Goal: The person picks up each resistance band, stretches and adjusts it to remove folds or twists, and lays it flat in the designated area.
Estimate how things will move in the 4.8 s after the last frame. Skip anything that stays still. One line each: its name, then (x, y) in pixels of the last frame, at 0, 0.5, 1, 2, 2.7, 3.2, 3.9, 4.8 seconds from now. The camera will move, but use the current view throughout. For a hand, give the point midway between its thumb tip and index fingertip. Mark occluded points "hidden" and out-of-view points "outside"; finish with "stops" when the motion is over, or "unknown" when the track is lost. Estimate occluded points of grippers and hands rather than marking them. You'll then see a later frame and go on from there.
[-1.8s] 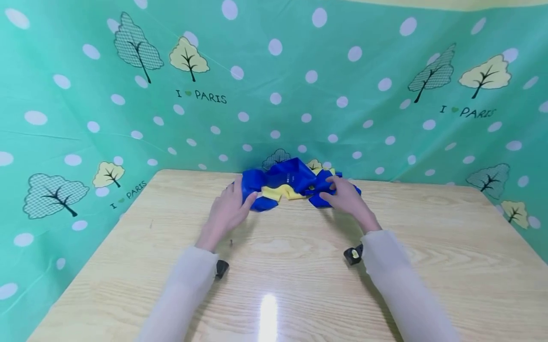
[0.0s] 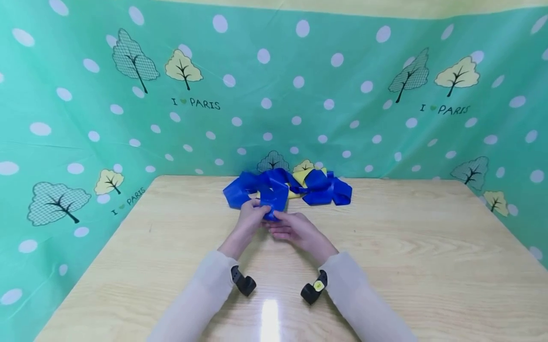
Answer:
blue resistance band: (273, 193) (265, 201) (264, 204) (269, 211) (276, 221) (269, 235) (270, 238) (243, 246)
left hand: (266, 208) (266, 219) (262, 229) (264, 249) (267, 266) (269, 279) (258, 294) (224, 318)
right hand: (269, 217) (268, 208) (271, 210) (265, 186) (279, 186) (269, 193) (278, 182) (248, 188)

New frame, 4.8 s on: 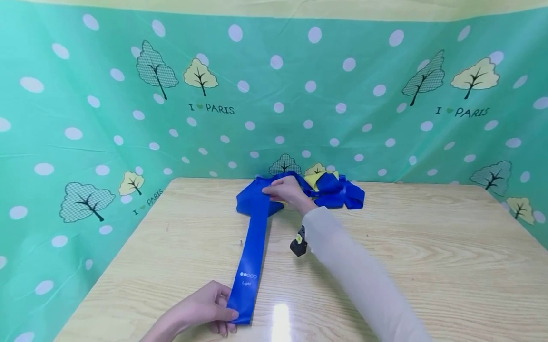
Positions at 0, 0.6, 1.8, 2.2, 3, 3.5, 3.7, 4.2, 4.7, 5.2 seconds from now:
blue resistance band: (255, 247) (234, 263) (232, 264) (242, 252) (240, 262) stops
blue resistance band: (246, 199) (246, 199) (246, 199) (246, 199) (246, 199) (246, 199) (243, 188) (255, 191) (255, 194) (255, 188)
left hand: (236, 316) (212, 320) unknown
right hand: (261, 190) (238, 210) (241, 213) (253, 205) (243, 209) (248, 201) (255, 201) (266, 194) (266, 198) (264, 198)

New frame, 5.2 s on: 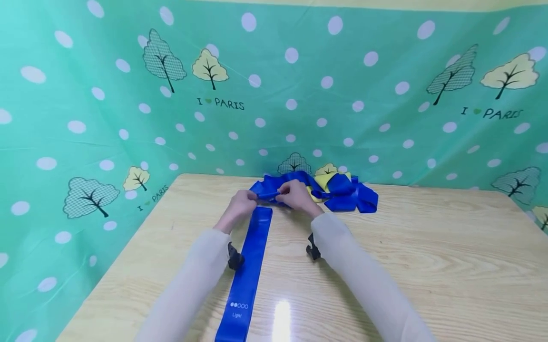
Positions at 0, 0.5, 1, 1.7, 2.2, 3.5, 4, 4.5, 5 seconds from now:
blue resistance band: (267, 193) (282, 188) (289, 190) (293, 184) (297, 187) (304, 217) (296, 241) (282, 271) (275, 268)
left hand: (251, 201) (268, 192) (284, 197) (284, 179) (290, 198) (300, 260) (293, 298) (273, 332) (269, 333)
right hand: (273, 198) (284, 185) (291, 184) (289, 184) (297, 172) (308, 177) (302, 185) (284, 210) (273, 208)

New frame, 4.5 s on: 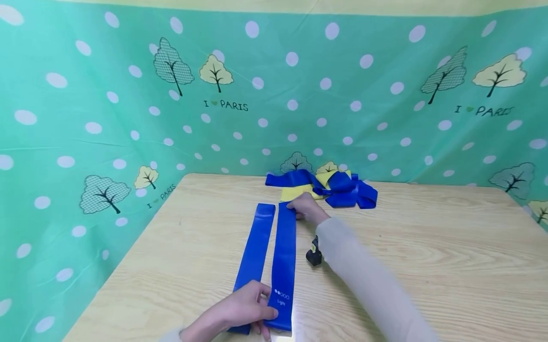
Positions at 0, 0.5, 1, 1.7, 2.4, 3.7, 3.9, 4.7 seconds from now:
blue resistance band: (296, 178) (296, 178) (296, 178) (296, 178) (296, 178) (312, 170) (315, 169) (321, 176)
left hand: (276, 317) (272, 317) (270, 328) (265, 338) (265, 317) (297, 220) (300, 204) (307, 192)
right hand: (287, 206) (276, 205) (286, 204) (286, 207) (300, 198) (322, 184) (324, 175) (312, 183)

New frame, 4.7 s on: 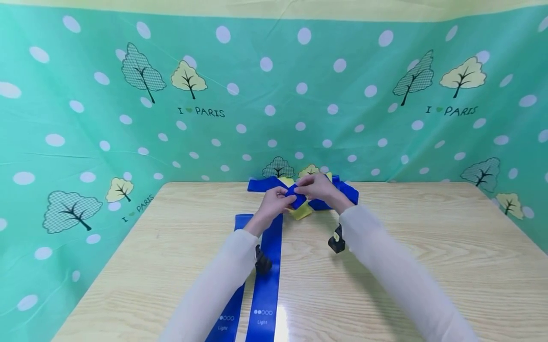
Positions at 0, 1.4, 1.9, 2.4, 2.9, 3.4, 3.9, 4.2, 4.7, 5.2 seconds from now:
blue resistance band: (287, 190) (273, 204) (281, 203) (295, 210) (306, 228) (313, 249) (313, 274) (302, 267) (298, 268) (301, 274)
left hand: (289, 197) (273, 229) (282, 238) (294, 258) (310, 281) (317, 312) outside (310, 337) (305, 338) outside
right hand: (293, 187) (277, 205) (278, 185) (293, 173) (304, 173) (311, 187) (310, 212) (297, 205) (294, 208) (296, 211)

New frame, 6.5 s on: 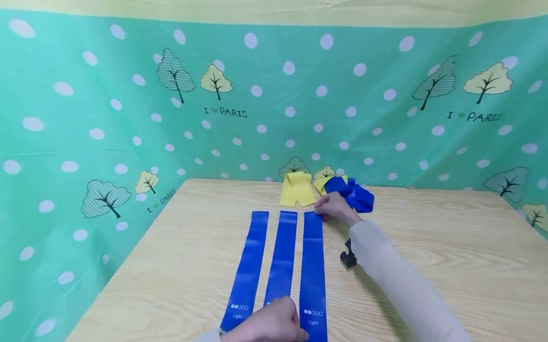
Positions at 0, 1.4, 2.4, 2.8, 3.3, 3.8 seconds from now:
right hand: (312, 210) (343, 190) (372, 193) (368, 199) (360, 185) (353, 186)

